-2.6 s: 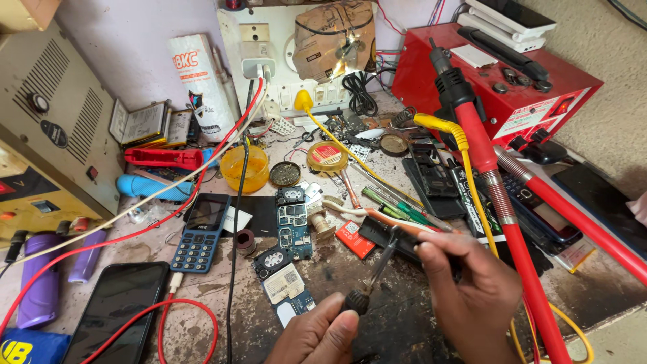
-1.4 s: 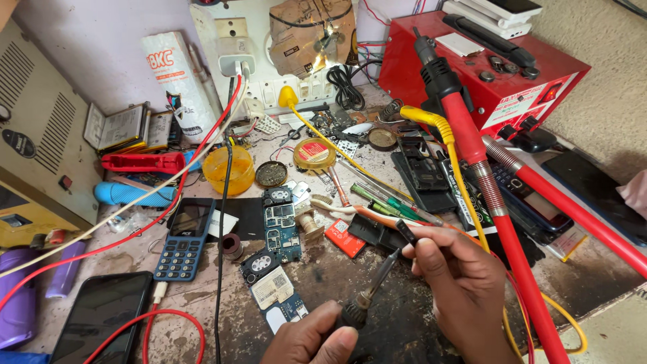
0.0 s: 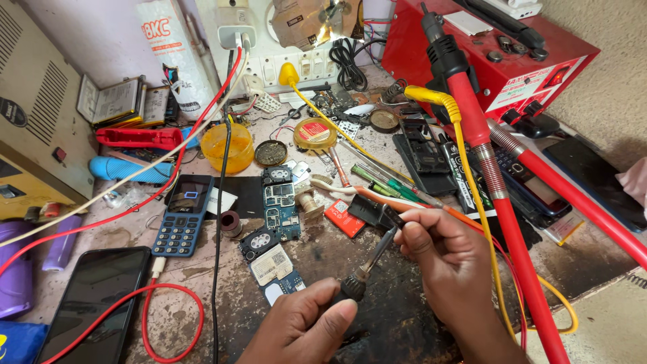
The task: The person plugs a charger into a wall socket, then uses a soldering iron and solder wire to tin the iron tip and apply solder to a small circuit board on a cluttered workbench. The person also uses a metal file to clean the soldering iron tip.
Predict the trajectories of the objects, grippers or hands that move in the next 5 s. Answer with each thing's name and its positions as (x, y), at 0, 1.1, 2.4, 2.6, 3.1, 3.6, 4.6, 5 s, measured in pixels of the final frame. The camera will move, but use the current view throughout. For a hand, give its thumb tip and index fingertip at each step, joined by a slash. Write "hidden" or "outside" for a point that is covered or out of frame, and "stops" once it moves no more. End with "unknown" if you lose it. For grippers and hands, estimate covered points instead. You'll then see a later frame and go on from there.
soldering iron: (351, 290) (346, 287) (342, 296) (352, 301) outside outside outside (363, 339)
dark metal tweezers (used as a file): (400, 224) (396, 223) (404, 211) (422, 215) (460, 335) (435, 346) (449, 329) (347, 138)
left hand: (348, 306)/(343, 325) (333, 290)/(348, 315) (329, 294)/(336, 330) (345, 311)/(343, 322) outside outside outside/(356, 359) (347, 343)/(341, 336)
right hand: (409, 228)/(403, 218) (404, 233)/(399, 215) (406, 222)/(407, 208) (427, 229)/(427, 207) (468, 352)/(475, 339) outside/(450, 351) (458, 346)/(463, 328) (360, 153)/(357, 147)

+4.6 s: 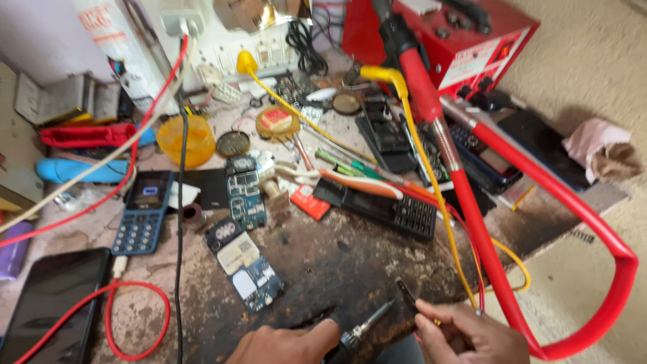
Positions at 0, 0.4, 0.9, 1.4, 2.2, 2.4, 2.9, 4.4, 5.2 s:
soldering iron: (345, 346) (330, 318) hidden hidden (307, 322) (308, 324) (335, 360) (345, 348) (339, 346)
dark metal tweezers (used as a file): (411, 299) (287, 122) (224, 49) (228, 47) (270, 62) (404, 167) hidden (395, 306) (387, 311)
yellow plug with cable: (246, 63) (246, 63) (236, 59) (225, 56) (251, 80) (251, 80) (251, 80) hidden hidden
left hand: (332, 355)/(325, 338) (315, 324)/(309, 318) (315, 310)/(318, 309) (313, 306)/(316, 309) (311, 347)/(290, 338) (317, 349)/(295, 334) outside/(317, 350) outside outside
right hand: (421, 313)/(425, 297) (300, 136)/(298, 131) (221, 60)/(242, 61) (223, 63)/(244, 70) (248, 72)/(287, 60) (410, 188)/(400, 193) (438, 328)/(435, 301) (404, 330)/(399, 307) (399, 327)/(395, 305)

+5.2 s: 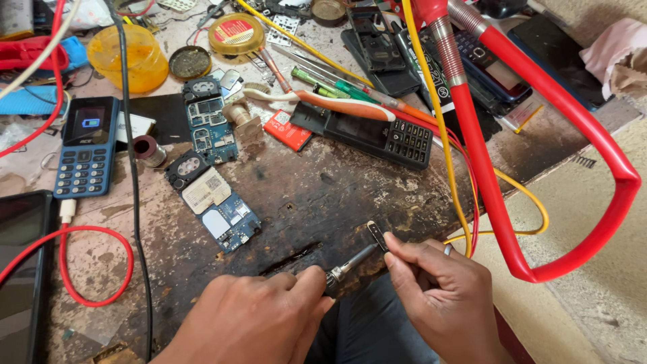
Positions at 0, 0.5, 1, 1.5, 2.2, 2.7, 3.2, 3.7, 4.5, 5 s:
soldering iron: (330, 280) (325, 274) (318, 277) (323, 273) (320, 272) (315, 272) (316, 267) (319, 268) (322, 272) (323, 276)
left hand: (324, 309)/(298, 299) (317, 296)/(290, 287) (316, 306)/(285, 282) (318, 298)/(287, 284) (319, 299)/(289, 284) (314, 293)/(283, 279) (314, 295)/(280, 287) (316, 290)/(277, 281) (317, 293)/(284, 274) (305, 292)/(294, 273)

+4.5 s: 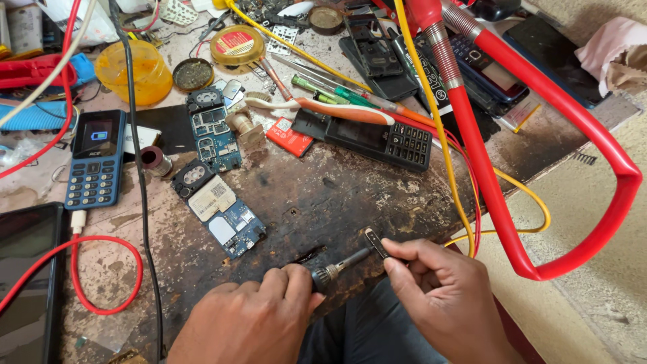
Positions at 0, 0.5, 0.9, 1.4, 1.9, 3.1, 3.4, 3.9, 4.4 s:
dark metal tweezers (used as a file): (381, 250) (389, 246) (387, 245) (394, 242) (384, 242) (383, 244) (379, 247) (386, 245) (425, 250)
left hand: (315, 299)/(281, 282) (302, 298)/(291, 280) (313, 302)/(290, 280) (315, 316)/(295, 269) (307, 306)/(286, 292) (310, 310)/(285, 291) (310, 310)/(287, 291) (310, 305)/(288, 288) (311, 294)/(293, 273)
right hand: (391, 267)/(385, 248) (398, 268)/(391, 246) (398, 266)/(393, 243) (401, 261)/(397, 239) (393, 268)/(389, 246) (388, 263)/(386, 244) (390, 263)/(386, 246) (392, 263)/(388, 244) (432, 240)/(421, 213)

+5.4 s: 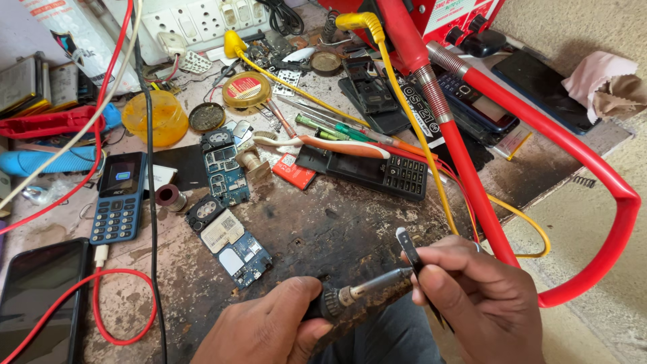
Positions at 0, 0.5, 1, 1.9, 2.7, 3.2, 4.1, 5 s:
soldering iron: (327, 304) (324, 297) (309, 286) (286, 285) (286, 262) (247, 231) (354, 190) (357, 200)
dark metal tweezers (used as a file): (420, 273) (416, 267) (369, 219) (351, 223) stops
small round dark metal tin: (207, 118) (207, 118) (207, 118) (207, 118) (207, 118) (207, 118) (207, 120) (268, 218)
left hand: (330, 324)/(315, 292) (323, 315)/(311, 292) (308, 301)/(300, 280) (284, 301)/(275, 276) (272, 285)/(276, 263) (241, 260)/(242, 235) (161, 130)/(175, 113) (257, 255)/(223, 202)
right hand: (429, 276)/(420, 254) (420, 249)/(403, 252) (365, 229)/(365, 208) (373, 204)/(367, 205) (443, 197)/(417, 184) (342, 293)/(347, 269) (375, 201)/(393, 189) (376, 192)/(383, 191)

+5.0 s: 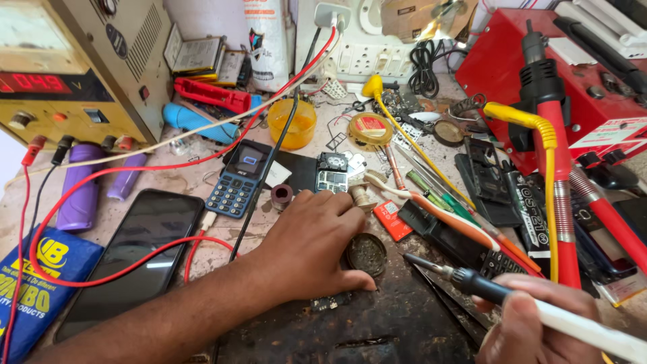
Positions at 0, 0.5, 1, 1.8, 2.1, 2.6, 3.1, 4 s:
soldering iron: (492, 291) (466, 279) (457, 277) (492, 276) (495, 277) (483, 279) (485, 277) (470, 277)
maroon solder wire spool: (282, 195) (282, 195) (282, 195) hidden hidden (283, 198) (282, 159) (304, 258)
left hand: (369, 292)/(356, 229) (368, 290)/(352, 234) (369, 285)/(352, 233) (356, 218)/(341, 179) (326, 164)/(337, 138) (272, 202)/(293, 190) (287, 179)/(289, 155) (325, 267)/(329, 260)
right hand: (526, 298)/(520, 296) (479, 273)/(477, 279) (475, 271)/(475, 274) (523, 278)/(510, 278) (524, 277)/(513, 276) (512, 282)/(504, 276) (511, 280)/(500, 277) (496, 280)/(490, 276)

